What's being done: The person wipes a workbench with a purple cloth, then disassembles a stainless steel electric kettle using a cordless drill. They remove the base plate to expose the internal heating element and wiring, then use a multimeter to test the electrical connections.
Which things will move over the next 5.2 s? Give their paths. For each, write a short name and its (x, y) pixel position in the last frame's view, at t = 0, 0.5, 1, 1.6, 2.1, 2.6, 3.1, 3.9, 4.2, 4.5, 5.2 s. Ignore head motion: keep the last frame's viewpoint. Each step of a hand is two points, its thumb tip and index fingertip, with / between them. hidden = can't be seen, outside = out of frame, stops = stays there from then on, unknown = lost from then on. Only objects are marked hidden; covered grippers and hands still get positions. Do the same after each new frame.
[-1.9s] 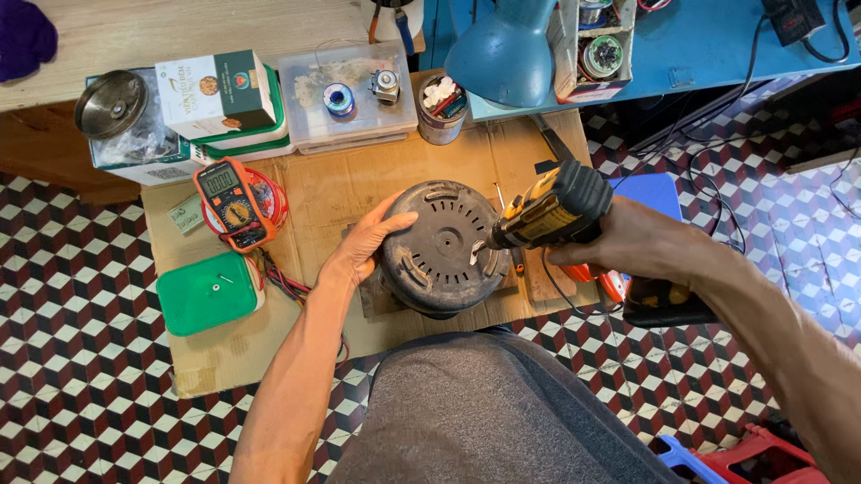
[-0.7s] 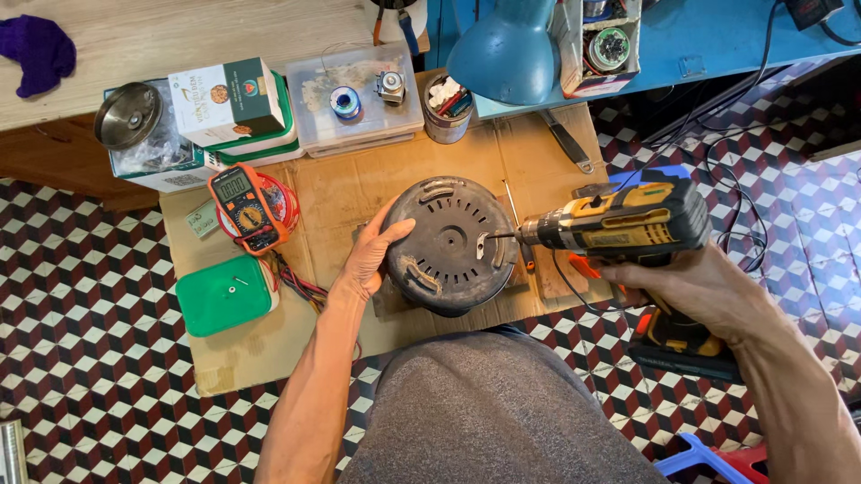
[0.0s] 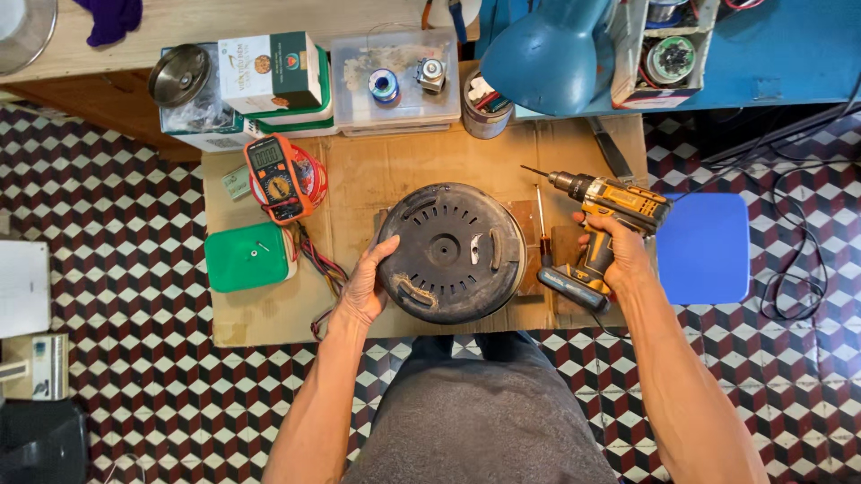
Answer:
yellow and black cordless drill: (612, 218) (581, 218) (597, 220) stops
black round kettle base plate: (447, 251) (435, 256) (448, 254) (455, 246) (459, 231) (475, 211) (487, 204) (471, 201) (469, 202) (464, 198) (420, 179)
stainless steel kettle body: (460, 257) (450, 253) (446, 263) (446, 262) (445, 280) (446, 265) (446, 265) (446, 265) (462, 257) stops
left hand: (393, 240)/(404, 229) (380, 250)/(392, 238) (392, 237)/(403, 215) (396, 226)/(418, 222) (393, 212)/(408, 213) (398, 214)/(393, 172) (422, 198)/(419, 160) (407, 205)/(416, 182) (410, 201)/(415, 186) (403, 199)/(406, 184) (372, 197)/(360, 192)
right hand: (592, 218)/(590, 208) (577, 240)/(583, 235) (531, 245)/(502, 239) (517, 255)/(501, 248) (516, 235)/(499, 227) (524, 217)/(514, 212) (515, 219)/(505, 213) (560, 238)/(556, 233) (525, 279)/(530, 263) (531, 269)/(523, 262) (516, 200)/(517, 207)

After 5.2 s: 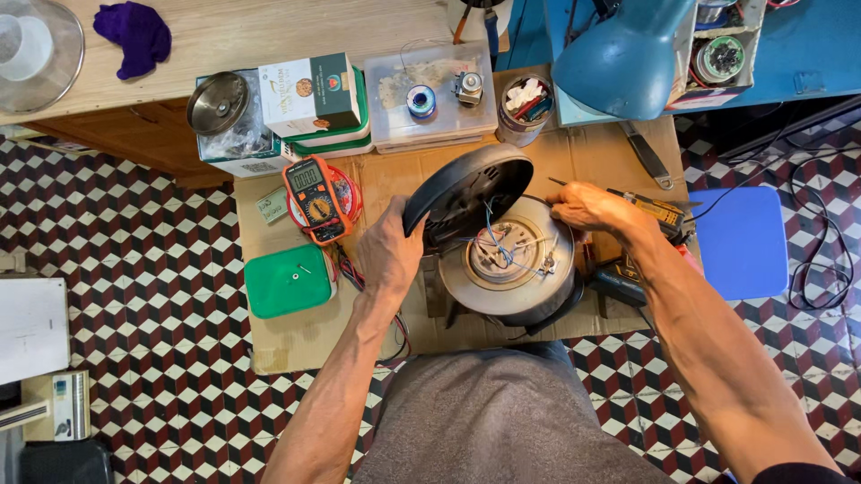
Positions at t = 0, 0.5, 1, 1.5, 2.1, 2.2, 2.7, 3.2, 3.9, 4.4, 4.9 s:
black round kettle base plate: (470, 192) (430, 198) (359, 221) (331, 252) (445, 213) (448, 213) (465, 214) (483, 205) (494, 203) (489, 198) (460, 193)
stainless steel kettle body: (510, 263) (496, 251) (439, 239) (424, 260) (542, 272) (546, 271) (561, 270) (565, 269) (565, 272) (556, 267) (517, 259)
left hand: (422, 213)/(410, 208) (398, 228)/(382, 234) (354, 254)/(341, 255) (340, 285)/(324, 278) (416, 236)/(401, 246) (420, 237)/(406, 249) (436, 237)/(422, 247) (452, 224)/(436, 227) (461, 219)/(444, 228) (454, 218)/(440, 222) (425, 215)/(408, 221)
right hand: (555, 207)/(554, 213) (585, 199)/(580, 204) (459, 264)/(463, 262) (432, 271)/(442, 267) (605, 263)/(591, 258) (614, 263)/(600, 257) (630, 269)/(613, 262) (641, 271)/(625, 268) (640, 276)/(623, 272) (632, 276)/(614, 268) (588, 267)/(569, 262)

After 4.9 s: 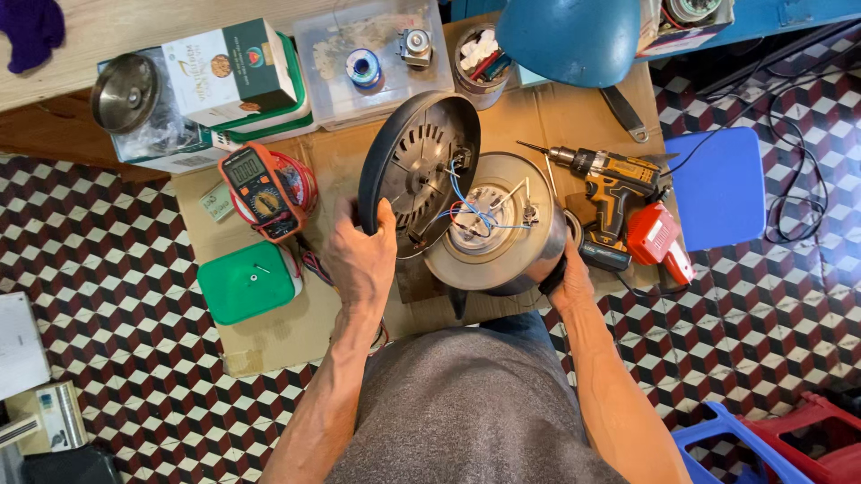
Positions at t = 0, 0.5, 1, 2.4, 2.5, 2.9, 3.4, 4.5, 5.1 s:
left hand: (384, 202)/(366, 210) (382, 207)/(367, 211) (384, 204)/(368, 205) (390, 217)/(369, 208) stops
right hand: (569, 231)/(549, 226) (567, 233)/(550, 230) (570, 236)/(557, 238) (525, 223)/(541, 195) (526, 223)/(540, 196) (525, 225)/(542, 199) stops

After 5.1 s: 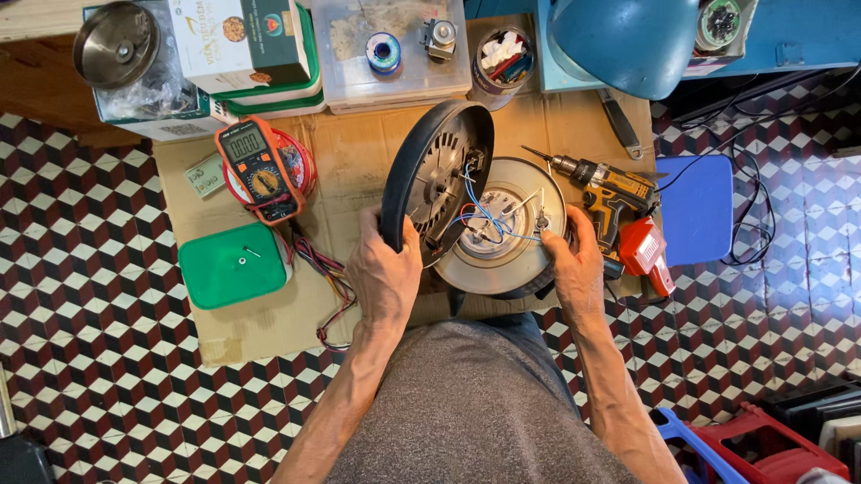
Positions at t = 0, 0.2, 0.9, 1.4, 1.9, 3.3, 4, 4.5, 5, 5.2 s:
black round kettle base plate: (439, 180) (445, 180) (453, 192) (456, 194) (448, 187) (455, 183) (453, 184) stops
left hand: (408, 218)/(388, 216) (414, 224)/(395, 221) (425, 230)/(405, 226) (430, 237)/(398, 214) (418, 226)/(399, 224) (426, 223)/(403, 213) (427, 225)/(406, 213) (422, 223)/(401, 213) (413, 222)/(399, 217) (414, 221)/(399, 215)
right hand: (549, 234)/(563, 207) (548, 234)/(562, 208) (547, 233)/(564, 208) (547, 229)/(564, 206) (547, 228)/(564, 205) (548, 224)/(561, 202) (548, 223)/(562, 201) (562, 222)/(565, 201) stops

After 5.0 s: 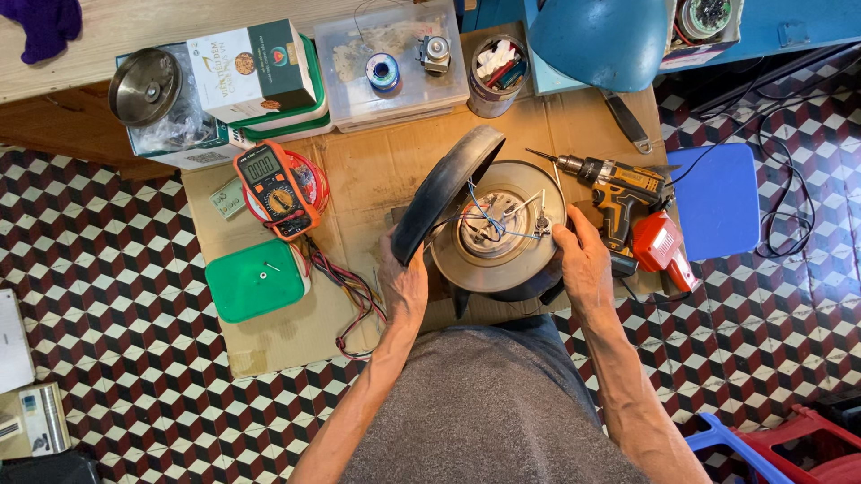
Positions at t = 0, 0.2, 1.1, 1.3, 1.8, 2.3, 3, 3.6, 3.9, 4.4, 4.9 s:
black round kettle base plate: (448, 194) (449, 193) (442, 183) (444, 188) (448, 199) (445, 182) (444, 188) (446, 183) (409, 156) (394, 171) (419, 162)
stainless steel kettle body: (498, 229) (497, 229) (491, 238) (490, 238) (491, 239) (486, 239) (484, 238) (483, 239) (484, 238) (488, 240) (495, 244)
left hand: (416, 236)/(404, 232) (416, 235)/(403, 231) (409, 230)/(393, 233) (399, 236)/(387, 241) (397, 245)/(380, 233) (427, 216)/(405, 200) (438, 240)/(385, 208) (415, 234)/(401, 205) (379, 204)/(393, 201) (374, 233)/(387, 229) (435, 249)/(421, 238)
right hand: (560, 228)/(563, 208) (559, 229)/(561, 209) (541, 239)/(556, 240) (540, 240)/(557, 238) (538, 237)/(557, 231) (525, 227)/(546, 224) (526, 227)/(550, 226) (527, 228)/(549, 228) (528, 228)/(551, 228) (532, 234)/(556, 234) (544, 246)/(561, 243)

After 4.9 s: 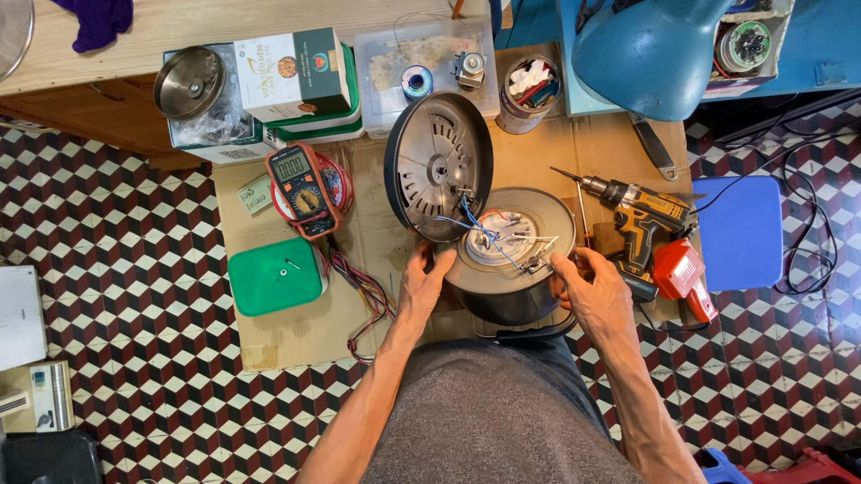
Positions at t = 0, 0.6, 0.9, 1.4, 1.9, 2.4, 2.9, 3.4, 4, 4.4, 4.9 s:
black round kettle base plate: (439, 168) (445, 160) (429, 140) (461, 124) (496, 135) (544, 149) stops
stainless steel kettle body: (509, 253) (504, 250) (486, 233) (474, 236) (491, 240) (489, 227) stops
left hand: (449, 255)/(436, 244) (432, 255)/(431, 267) (412, 228)/(416, 241) (410, 201)/(407, 209) (432, 198)/(429, 202) (478, 283)/(472, 267) (486, 287)/(477, 278) (484, 283)/(478, 275) (479, 241)/(471, 228) (484, 237)/(487, 221) (486, 229)/(485, 221)
right hand: (557, 257)/(574, 256) (550, 259)/(560, 252) (527, 265)/(542, 245) (515, 292)/(523, 277) (536, 275)/(531, 287) (541, 283)/(539, 290) (538, 282)/(534, 290) (538, 280)/(534, 289) (540, 243)/(537, 255) (539, 236)/(534, 249) (540, 235)/(535, 247)

